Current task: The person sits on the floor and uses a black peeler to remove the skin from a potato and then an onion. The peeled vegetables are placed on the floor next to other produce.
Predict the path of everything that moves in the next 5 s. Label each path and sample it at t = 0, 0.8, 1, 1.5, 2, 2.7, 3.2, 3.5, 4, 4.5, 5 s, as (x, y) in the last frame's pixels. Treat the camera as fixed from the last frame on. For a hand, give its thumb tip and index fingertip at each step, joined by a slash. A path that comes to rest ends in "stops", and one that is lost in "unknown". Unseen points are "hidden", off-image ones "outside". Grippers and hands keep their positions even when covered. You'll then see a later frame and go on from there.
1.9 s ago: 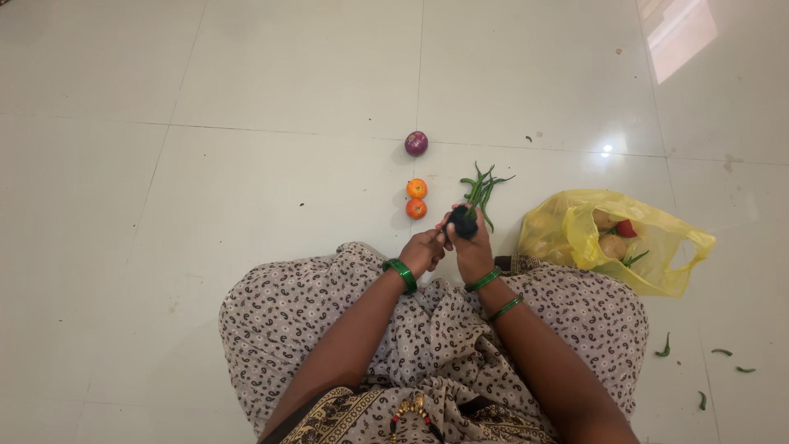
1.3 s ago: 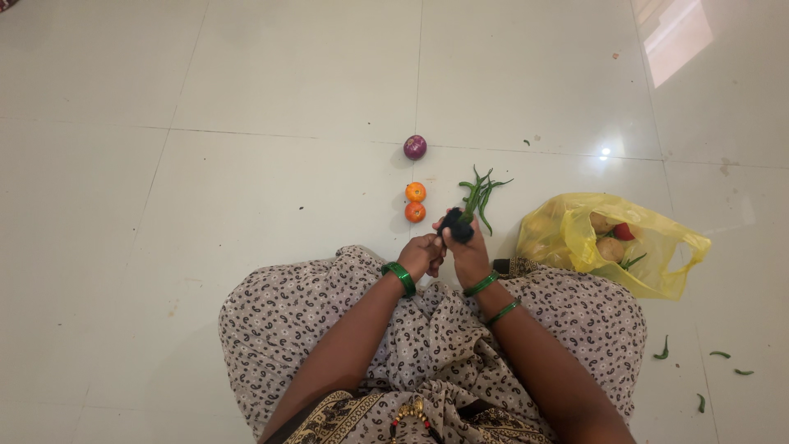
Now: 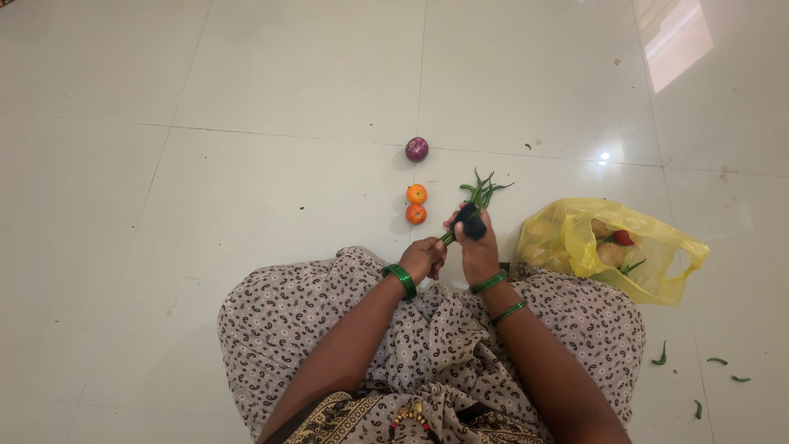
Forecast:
black scrub pad: (470, 221) (477, 219) (472, 222) (464, 227) (452, 230) (454, 231) (477, 219) (468, 223) (472, 223) (457, 228) (482, 215)
right hand: (457, 224)/(462, 207) (466, 221)/(471, 205) (460, 223)/(464, 209) (450, 228)/(454, 215) (441, 234)/(443, 222) (442, 231)/(441, 222) (463, 219)/(469, 208) (456, 225)/(459, 214) (460, 221)/(465, 211) (446, 230)/(448, 223) (472, 215)/(476, 201)

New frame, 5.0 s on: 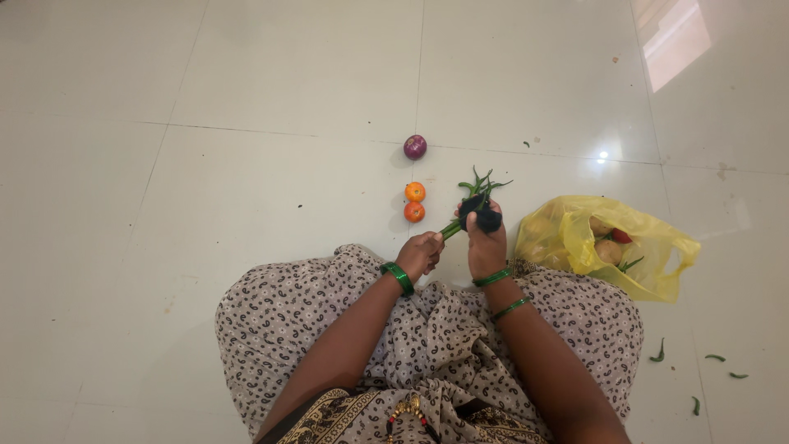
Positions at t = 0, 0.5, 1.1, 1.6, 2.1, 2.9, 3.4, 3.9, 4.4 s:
black scrub pad: (481, 213) (458, 223) (451, 235) (476, 214) (506, 196) (615, 201) (597, 215) (616, 218) (639, 221)
small bunch of green chilies: (460, 222) (459, 213) (437, 198) (464, 213) (491, 197) hidden hidden hidden hidden
brown potato: (598, 226) (598, 226) (598, 226) (598, 226) (598, 226) hidden hidden hidden (606, 244)
left hand: (441, 234)/(438, 251) (435, 230)/(435, 246) (420, 219)/(426, 233) (442, 234)/(427, 226) (378, 193)/(364, 189) (390, 204)/(375, 200) (390, 212)/(377, 209) (394, 215)/(381, 212) (401, 209)/(390, 210)
right hand: (470, 213)/(475, 199) (447, 225)/(447, 215) (437, 230)/(438, 216) (464, 205)/(463, 209) (493, 198)/(499, 204) (606, 215)/(610, 210) (586, 214)/(597, 210) (579, 222)/(594, 220) (605, 225)/(641, 232)

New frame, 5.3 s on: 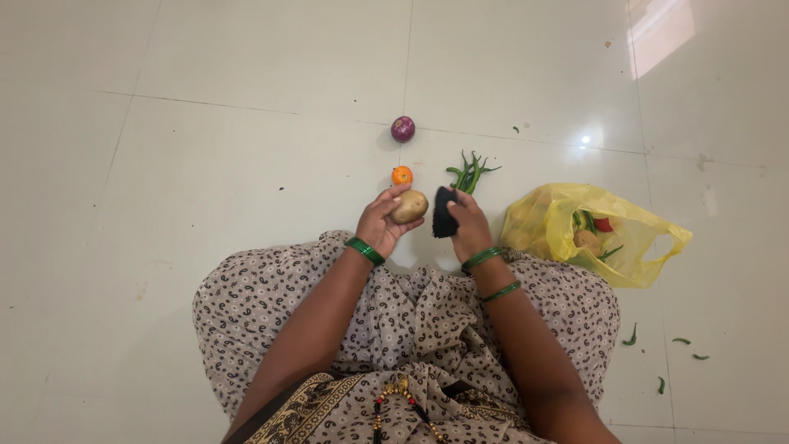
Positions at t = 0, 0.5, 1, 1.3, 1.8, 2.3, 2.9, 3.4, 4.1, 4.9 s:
black scrub pad: (445, 212) (434, 201) (426, 200) (411, 203) (437, 208) (415, 209) (421, 203) (420, 206) (440, 205) (416, 204)
left hand: (397, 198)/(407, 185) (411, 208)/(418, 191) (414, 213)/(416, 192) (414, 214)/(414, 188) (412, 208)/(410, 188) (394, 195)/(410, 192) (410, 210)/(406, 187) (415, 216)/(414, 188) (410, 215)/(413, 186) (401, 199)/(411, 188)
right hand: (452, 200)/(448, 188) (438, 200)/(435, 187) (440, 200)/(430, 188) (422, 214)/(414, 198) (448, 195)/(432, 188) (414, 222)/(414, 194) (423, 213)/(421, 189) (420, 214)/(421, 185) (453, 197)/(447, 180) (421, 217)/(412, 198)

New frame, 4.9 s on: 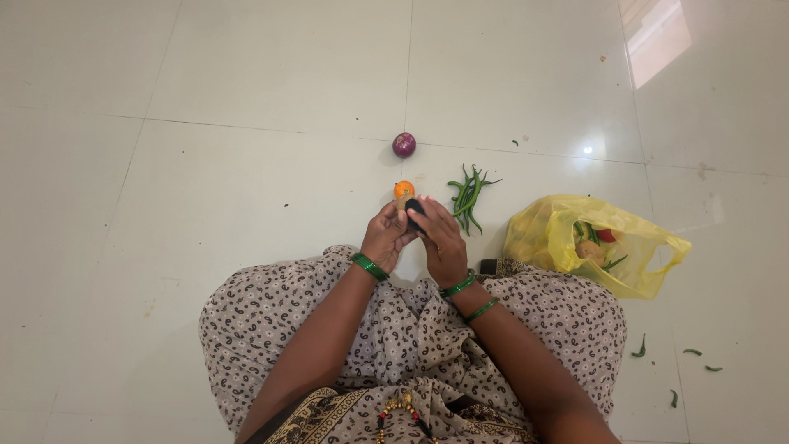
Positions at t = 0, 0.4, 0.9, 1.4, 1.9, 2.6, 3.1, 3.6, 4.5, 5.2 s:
black scrub pad: (417, 215) (426, 216) (435, 210) (407, 221) (433, 216) (436, 213) (412, 216) (414, 216) (429, 220) (410, 219)
brown potato: (407, 211) (410, 217) (418, 225) (398, 210) (413, 220) (419, 223) (405, 224) (400, 213) (412, 219) (402, 221)
left hand: (403, 210)/(413, 200) (408, 216)/(414, 200) (415, 224)/(421, 209) (400, 216)/(398, 200) (407, 219)/(414, 203) (408, 219)/(407, 212) (398, 211)/(414, 206) (385, 204)/(394, 204) (401, 214)/(402, 206) (407, 224)/(408, 198)
right hand: (422, 227)/(413, 209) (425, 225)/(427, 211) (436, 215)/(433, 201) (417, 236)/(408, 223) (433, 220)/(432, 205) (437, 217)/(434, 204) (423, 231)/(414, 211) (417, 232)/(414, 215) (432, 219)/(427, 208) (418, 233)/(410, 218)

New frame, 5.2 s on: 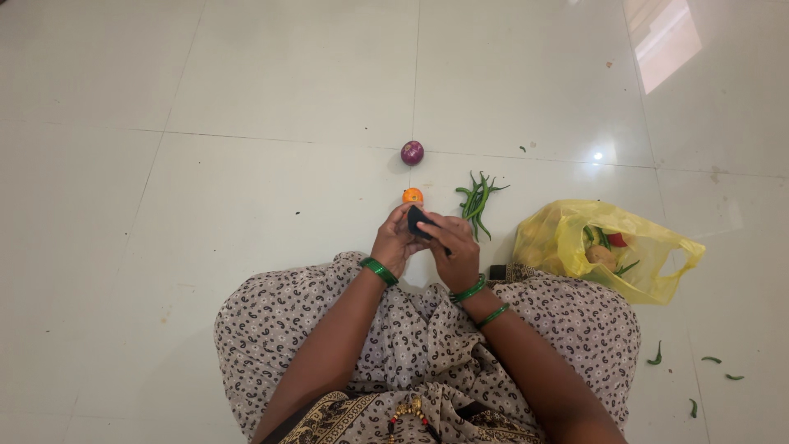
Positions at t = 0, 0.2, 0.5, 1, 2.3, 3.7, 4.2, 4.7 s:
black scrub pad: (420, 223) (434, 216) (435, 216) (421, 217) (416, 234) (425, 228) (439, 227) (422, 231)
left hand: (418, 229)/(418, 203) (421, 224)/(424, 208) (415, 221)/(414, 211) (407, 219)/(411, 211) (428, 253)/(417, 217) (410, 222)/(420, 210) (417, 235)/(422, 213) (402, 220)/(410, 208)
right hand: (429, 237)/(421, 222) (438, 227)/(434, 212) (441, 223)/(436, 209) (426, 232)/(423, 215) (435, 247)/(418, 234) (433, 244)/(427, 232) (444, 233)/(442, 219) (428, 244)/(419, 235)

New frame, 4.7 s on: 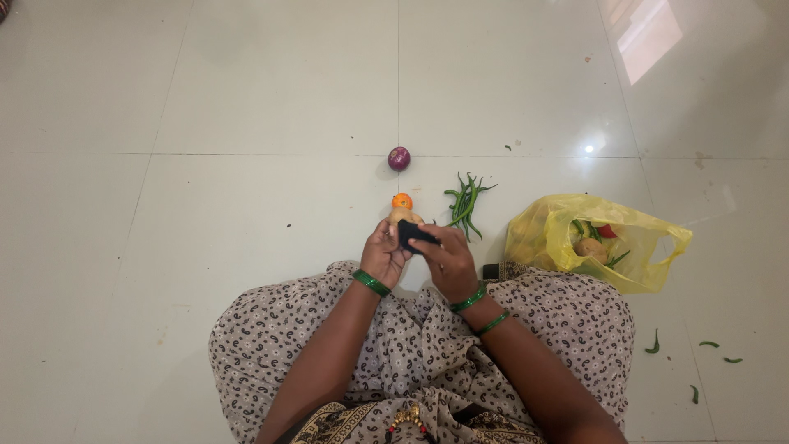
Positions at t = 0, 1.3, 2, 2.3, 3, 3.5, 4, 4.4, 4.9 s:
black scrub pad: (415, 236) (438, 230) (428, 234) (434, 237) (423, 233) (423, 231) (430, 233) (431, 237) (430, 241)
brown potato: (403, 223) (426, 246) (412, 236) (418, 242) stops
left hand: (396, 226)/(403, 213) (422, 252)/(421, 228) (413, 234)/(413, 222) (426, 255)/(414, 222) (425, 255)/(413, 223) (432, 263)/(414, 226) (431, 261)/(408, 223) (428, 260)/(407, 223) (425, 264)/(411, 223)
right hand: (422, 248)/(412, 240) (442, 235)/(434, 226) (430, 241)/(426, 228) (436, 237)/(429, 230) (428, 244)/(422, 232) (428, 241)/(422, 229) (431, 238)/(427, 226) stops

